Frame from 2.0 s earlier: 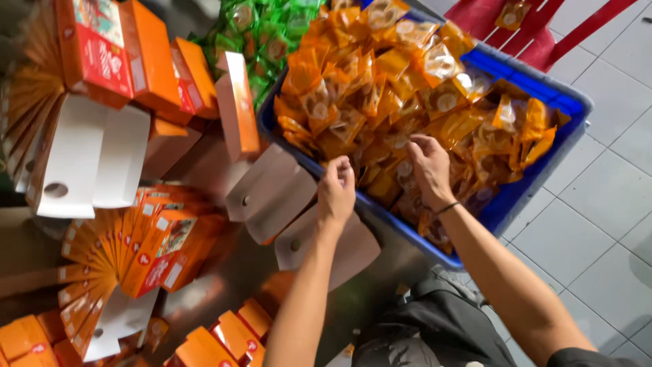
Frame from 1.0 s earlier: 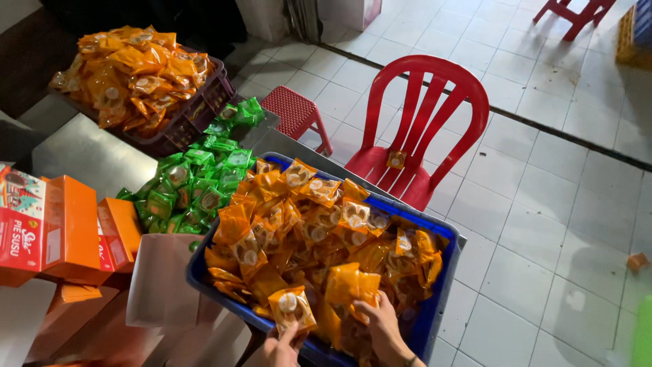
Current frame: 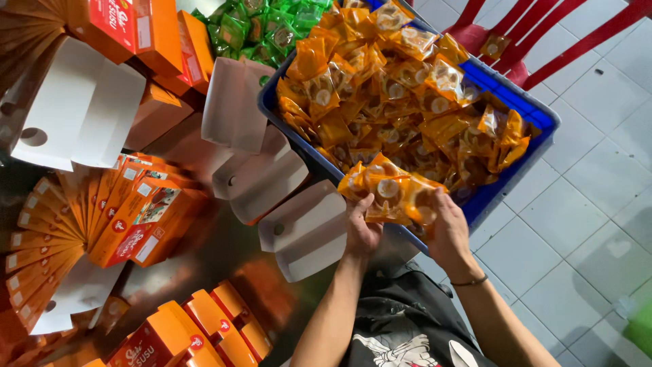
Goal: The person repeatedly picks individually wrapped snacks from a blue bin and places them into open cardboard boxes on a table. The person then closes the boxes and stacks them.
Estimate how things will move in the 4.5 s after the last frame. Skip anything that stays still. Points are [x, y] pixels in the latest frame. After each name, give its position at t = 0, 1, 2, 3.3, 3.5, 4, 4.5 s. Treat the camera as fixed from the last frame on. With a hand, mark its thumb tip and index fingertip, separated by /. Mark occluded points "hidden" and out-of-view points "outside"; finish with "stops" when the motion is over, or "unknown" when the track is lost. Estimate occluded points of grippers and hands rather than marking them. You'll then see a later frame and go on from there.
orange and red Pie Susu box: [306, 232] [306, 232] [306, 232] [306, 232] [306, 232] [306, 232] [330, 239]
bunch of orange wrapped snacks: [391, 194] [370, 223] [372, 200] [290, 309] [290, 306] [330, 271] [327, 260]
left hand: [375, 198]/[362, 181] [358, 224]/[351, 216] [348, 204]/[359, 195] [250, 326]/[239, 313] [244, 332]/[244, 317] [282, 289]/[284, 283] [307, 285]/[307, 277]
right hand: [438, 192]/[422, 202] [393, 222]/[397, 213] [427, 225]/[449, 202] [276, 298]/[281, 303] [282, 287]/[283, 300] [299, 297]/[308, 274] [310, 275]/[326, 269]

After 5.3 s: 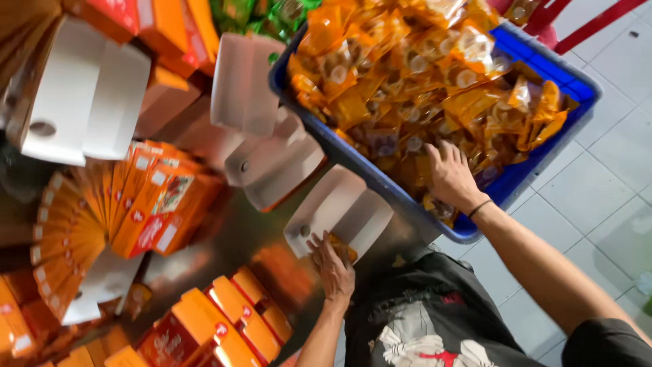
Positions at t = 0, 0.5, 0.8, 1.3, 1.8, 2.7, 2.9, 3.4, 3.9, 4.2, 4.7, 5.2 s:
bunch of orange wrapped snacks: [336, 248] [327, 253] [321, 256] stops
bunch of orange wrapped snacks: hidden hidden [388, 145] [344, 249] [357, 239] [328, 267] [331, 264] [334, 262] [336, 260] [342, 262] [339, 255] [319, 265]
left hand: [346, 249]/[328, 233] [378, 148]/[372, 139] [374, 154]/[373, 156] [344, 252]/[342, 247] [357, 257]/[348, 238] [328, 269]/[333, 274] [330, 263]/[333, 265] unknown
right hand: [429, 175]/[421, 154] [423, 189]/[427, 181] [422, 189]/[428, 190] [423, 195]/[438, 197] [372, 269]/[387, 274] [427, 276]/[438, 274] [428, 281]/[436, 281] [443, 267]/[441, 273] [435, 267]/[429, 270] [439, 275]/[444, 281] [449, 199]/[444, 195] [376, 241]/[372, 221]

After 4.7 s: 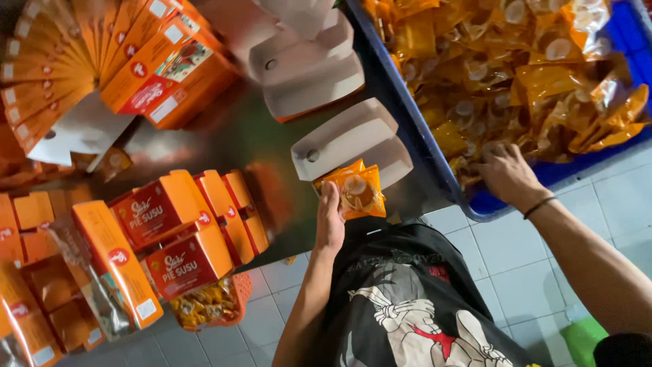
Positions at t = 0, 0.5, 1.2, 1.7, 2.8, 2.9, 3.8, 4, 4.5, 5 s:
orange and red Pie Susu box: [349, 151] [349, 151] [349, 151] [346, 155] [342, 154] [342, 154] [342, 154] [342, 154] [342, 154] [331, 158]
bunch of orange wrapped snacks: [354, 191] [339, 190] [351, 200] [355, 181] [340, 180] stops
bunch of orange wrapped snacks: hidden hidden hidden hidden hidden [504, 149] [431, 145] [388, 171] [357, 184] [360, 176]
left hand: [341, 185]/[334, 178] [323, 186]/[321, 178] [332, 199]/[329, 183] [317, 198]/[305, 185] [486, 144]/[491, 131] [499, 125]/[492, 101] [436, 173]/[413, 156] [398, 178]/[385, 171] [354, 188]/[340, 179] [335, 199]/[315, 173]
right hand: [480, 178]/[477, 172] [409, 187]/[412, 166] [348, 200]/[371, 172] [342, 180]/[361, 166] [505, 172]/[490, 167] [501, 166]/[507, 144] [431, 153]/[443, 145] [464, 151]/[451, 146] [352, 204]/[367, 190] [363, 187]/[360, 170]

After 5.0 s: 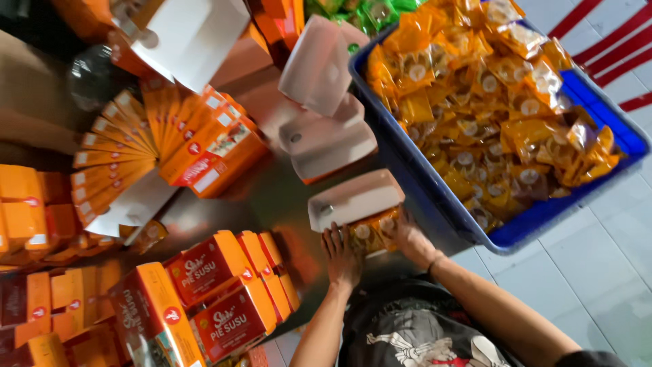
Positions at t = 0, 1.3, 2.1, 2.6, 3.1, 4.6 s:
orange and red Pie Susu box: [359, 212] [370, 242] [368, 244] [362, 244] [244, 263] [210, 281]
left hand: [366, 250]/[345, 227] [328, 244]/[331, 237] [336, 260]/[323, 240] [360, 248]/[352, 230] [279, 307]/[228, 293] [243, 299]/[208, 281]
right hand: [392, 235]/[387, 220] [404, 214]/[406, 222] [393, 235]/[389, 205] [393, 262]/[372, 229] [351, 228]/[353, 205] [347, 192]/[336, 158]

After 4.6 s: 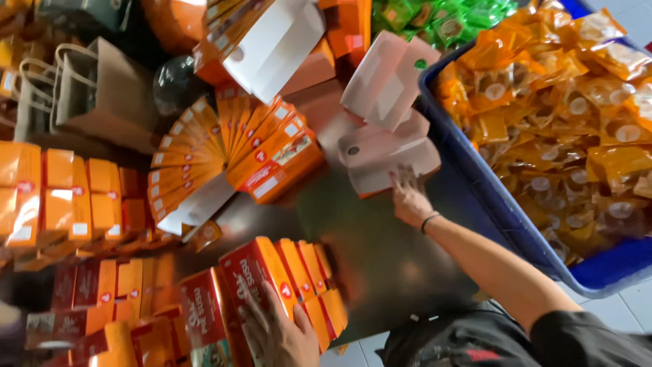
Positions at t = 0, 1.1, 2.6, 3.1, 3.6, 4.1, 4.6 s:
orange and red Pie Susu box: [263, 291] [256, 305] stops
orange and red Pie Susu box: [389, 158] [432, 227] stops
bunch of orange wrapped snacks: hidden hidden [454, 252] [429, 245] [410, 258] [428, 255] [410, 266]
left hand: [296, 313]/[263, 292] [544, 142]/[535, 135] [419, 232]/[446, 237] [433, 265]/[424, 246] [404, 283]/[402, 253] [437, 293]/[427, 265] [399, 280]/[392, 257]
right hand: [398, 208]/[389, 173] [575, 122]/[578, 97] [485, 273]/[475, 237] [467, 244]/[463, 241] [493, 226]/[488, 219] [463, 256]/[448, 240] [432, 275]/[434, 260]

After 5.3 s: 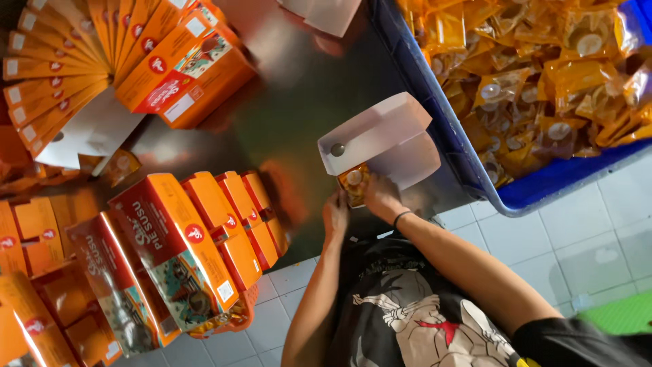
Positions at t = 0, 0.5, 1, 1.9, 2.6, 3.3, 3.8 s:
bunch of orange wrapped snacks: hidden hidden hidden [497, 140] [407, 194] [405, 216] [382, 184]
left hand: [347, 192]/[351, 199] [374, 200]/[360, 179] [514, 93]/[509, 53] [484, 166]/[475, 142] [374, 183]/[385, 190] [375, 190]/[382, 192] [364, 188]/[349, 177]
right hand: [358, 186]/[372, 183] [511, 110]/[507, 106] [581, 77]/[612, 47] [463, 147]/[474, 142] [521, 91]/[536, 84] [399, 209]/[400, 190] [378, 179]/[395, 180]

